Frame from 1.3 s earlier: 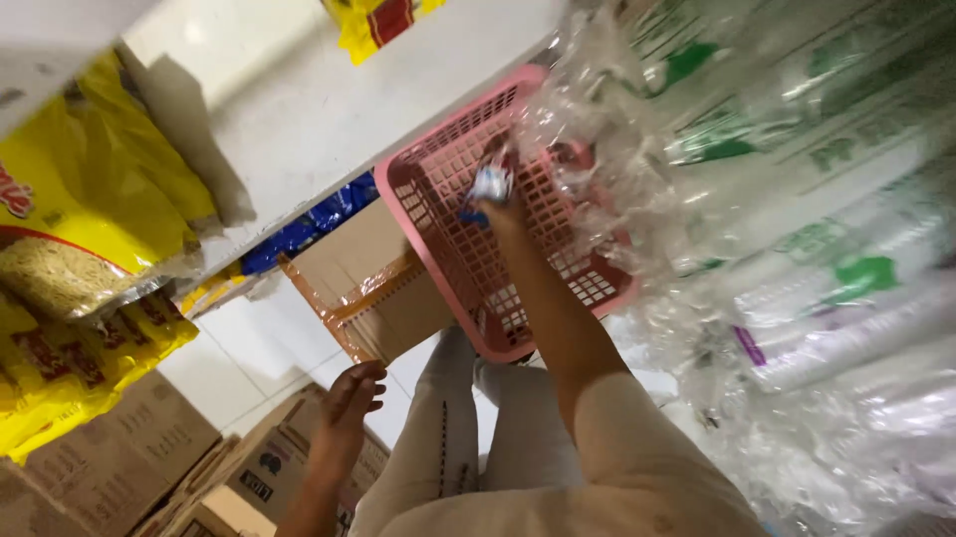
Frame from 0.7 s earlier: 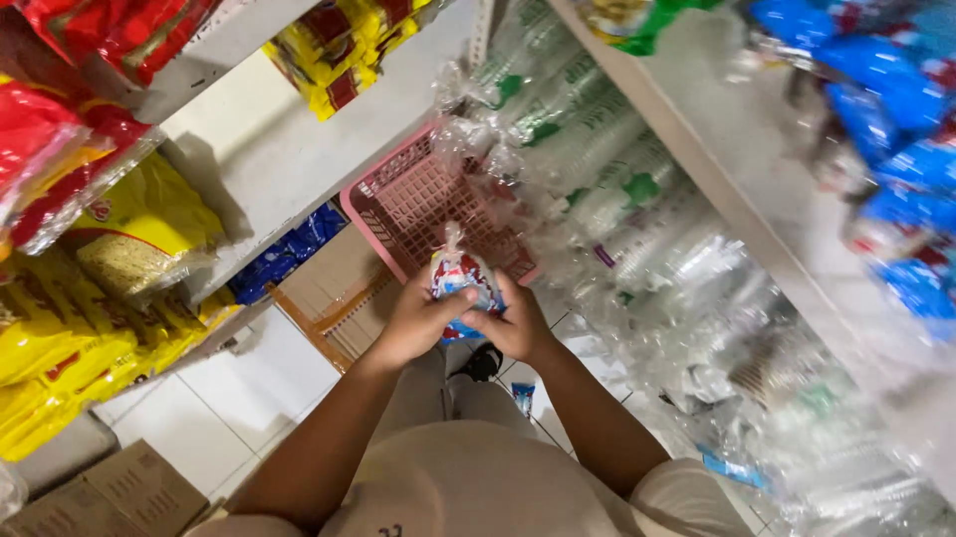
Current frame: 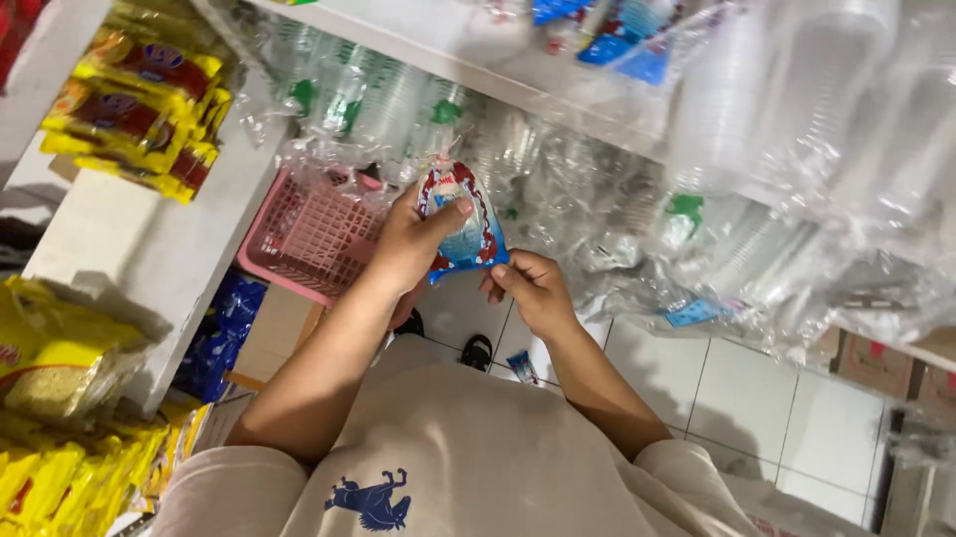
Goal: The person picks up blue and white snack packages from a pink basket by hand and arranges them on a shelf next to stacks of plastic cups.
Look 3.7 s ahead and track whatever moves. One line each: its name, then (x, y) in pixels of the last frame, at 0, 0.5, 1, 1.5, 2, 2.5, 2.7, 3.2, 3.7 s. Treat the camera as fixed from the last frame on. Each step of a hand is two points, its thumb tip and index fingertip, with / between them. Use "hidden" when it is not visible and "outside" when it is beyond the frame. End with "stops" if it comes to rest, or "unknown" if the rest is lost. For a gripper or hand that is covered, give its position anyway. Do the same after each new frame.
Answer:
blue and white snack package: (462, 221) (521, 238) (466, 225) (456, 239) (431, 225) (448, 209) (468, 204) outside outside
left hand: (464, 204)/(466, 189) (530, 218)/(527, 208) (467, 203)/(467, 190) (449, 222)/(434, 194) (424, 232)/(422, 212) (441, 217)/(440, 196) (456, 215)/(452, 188) (446, 176)/(455, 155) (434, 194)/(444, 200)
right hand: (499, 267)/(491, 277) (536, 304)/(524, 297) (490, 285)/(482, 285) (467, 215)/(454, 194) (454, 242)/(454, 184) (465, 263)/(477, 186) (488, 226)/(512, 157) outside outside

